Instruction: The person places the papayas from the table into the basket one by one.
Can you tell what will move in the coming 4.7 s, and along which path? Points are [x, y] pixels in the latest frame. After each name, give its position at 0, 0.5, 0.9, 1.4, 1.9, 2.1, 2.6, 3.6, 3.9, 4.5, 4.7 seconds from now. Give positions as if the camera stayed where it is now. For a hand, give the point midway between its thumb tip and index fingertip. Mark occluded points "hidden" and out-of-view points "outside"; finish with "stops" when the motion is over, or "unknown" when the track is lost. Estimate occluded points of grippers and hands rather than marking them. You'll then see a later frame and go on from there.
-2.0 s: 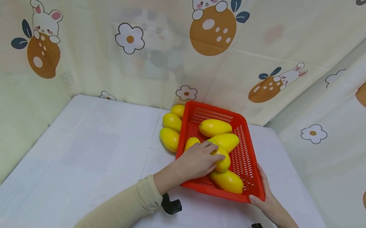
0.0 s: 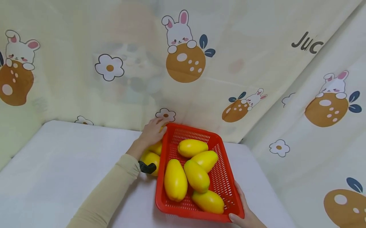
yellow papaya: [156, 147] [156, 147] [156, 147] [154, 147] [149, 148] [148, 149] [142, 150] [131, 128] [131, 127] [138, 122] [141, 121]
left hand: [174, 124] [171, 130] [171, 132] [167, 135] [162, 140] [161, 146] [157, 147] [140, 125] [142, 123] [148, 118] [152, 117]

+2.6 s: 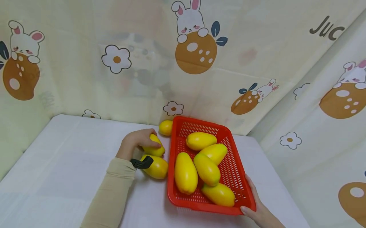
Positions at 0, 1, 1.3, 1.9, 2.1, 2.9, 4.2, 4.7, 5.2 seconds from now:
yellow papaya: [153, 146] [142, 123] [142, 122] [150, 116] [153, 115] [176, 124] [186, 134] [186, 138] [189, 144]
left hand: [166, 141] [149, 119] [150, 117] [157, 112] [161, 111] [184, 120] [199, 135] [198, 138] [198, 142]

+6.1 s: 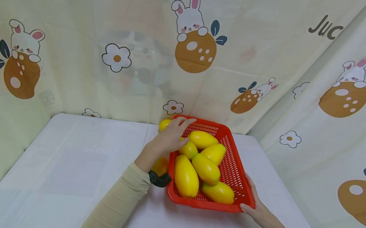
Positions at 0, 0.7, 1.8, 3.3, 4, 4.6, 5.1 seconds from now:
yellow papaya: [158, 165] [158, 165] [154, 165] [151, 153] [144, 149] [141, 135] [143, 129]
left hand: [198, 129] [177, 129] [169, 160] [165, 151] [159, 147] [155, 131] [157, 123]

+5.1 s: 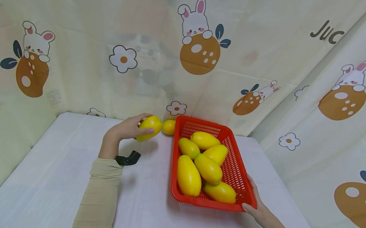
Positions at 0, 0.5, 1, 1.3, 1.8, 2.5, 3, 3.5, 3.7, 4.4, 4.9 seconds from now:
yellow papaya: [149, 128] [155, 118] [164, 115] [171, 115] [186, 129] [193, 143] [194, 147] [196, 147] [195, 148] stops
left hand: [161, 123] [166, 116] [174, 115] [180, 116] [194, 131] [201, 145] [203, 149] [203, 148] [202, 148] [202, 144] [192, 125]

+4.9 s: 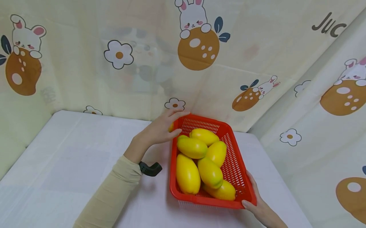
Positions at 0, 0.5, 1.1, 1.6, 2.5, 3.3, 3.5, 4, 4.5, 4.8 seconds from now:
left hand: [191, 123] [180, 119] [179, 128] [178, 127] [176, 130] [178, 127] [179, 127] [179, 125] [177, 124] [176, 122]

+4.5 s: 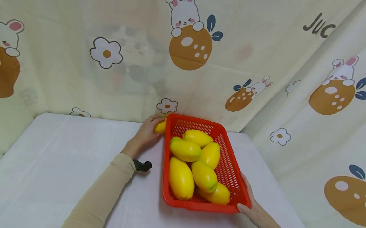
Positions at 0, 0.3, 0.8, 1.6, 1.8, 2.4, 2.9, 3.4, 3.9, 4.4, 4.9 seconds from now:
yellow papaya: [162, 126] [161, 124] [158, 121] [150, 117] [149, 116] [146, 114] [143, 112] [142, 109] [145, 105] [149, 104] [157, 107]
left hand: [170, 126] [169, 124] [165, 121] [156, 117] [155, 116] unknown

